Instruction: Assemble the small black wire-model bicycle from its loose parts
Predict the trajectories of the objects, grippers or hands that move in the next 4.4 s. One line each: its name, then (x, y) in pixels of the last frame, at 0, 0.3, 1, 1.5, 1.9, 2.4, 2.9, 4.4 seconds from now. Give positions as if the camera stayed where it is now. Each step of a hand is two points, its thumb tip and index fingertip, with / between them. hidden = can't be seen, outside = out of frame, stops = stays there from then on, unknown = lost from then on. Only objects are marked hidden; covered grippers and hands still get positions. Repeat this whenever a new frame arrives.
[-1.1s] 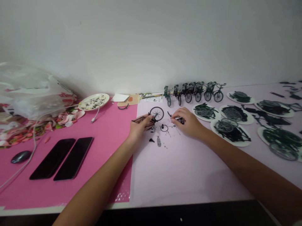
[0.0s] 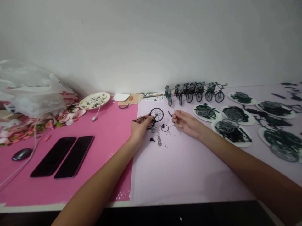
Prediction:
black model bicycle frame with one wheel: (151, 119) (151, 120) (155, 120) (161, 126) (160, 127) (160, 127) (160, 126) (161, 124)
left hand: (154, 116)/(150, 116) (155, 116)/(151, 116) (160, 119)/(157, 118) (166, 126)/(166, 123) (166, 126)/(167, 123) (166, 126)/(167, 124) (166, 127)/(167, 123) (164, 121)/(159, 121)
right hand: (175, 112)/(176, 117) (176, 112)/(176, 116) (170, 118)/(170, 119) (166, 124)/(164, 124) (165, 124)/(164, 124) (166, 124)/(164, 124) (166, 124)/(164, 123) (167, 123)/(167, 122)

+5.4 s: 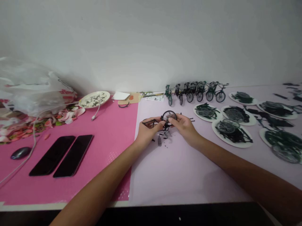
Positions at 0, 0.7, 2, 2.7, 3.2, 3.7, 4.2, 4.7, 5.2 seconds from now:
black model bicycle frame with one wheel: (162, 122) (165, 127) (139, 103) (147, 114) (156, 118) (162, 121) stops
left hand: (166, 121)/(162, 119) (169, 122)/(167, 127) (138, 108)/(135, 105) (148, 116)/(148, 114) (156, 122)/(157, 120) (163, 127)/(164, 124) stops
right hand: (168, 118)/(167, 118) (166, 121)/(166, 120) (173, 121)/(172, 124) (170, 132)/(170, 134) (169, 130)/(169, 132) (167, 123)/(166, 125) stops

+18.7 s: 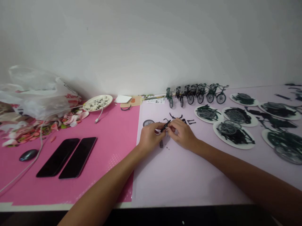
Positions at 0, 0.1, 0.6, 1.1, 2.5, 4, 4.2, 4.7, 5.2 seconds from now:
right hand: (169, 128)/(172, 133) (169, 128)/(172, 133) (168, 129)/(169, 131) (169, 128)/(169, 129) (171, 126)/(168, 128) (171, 125)/(168, 128) stops

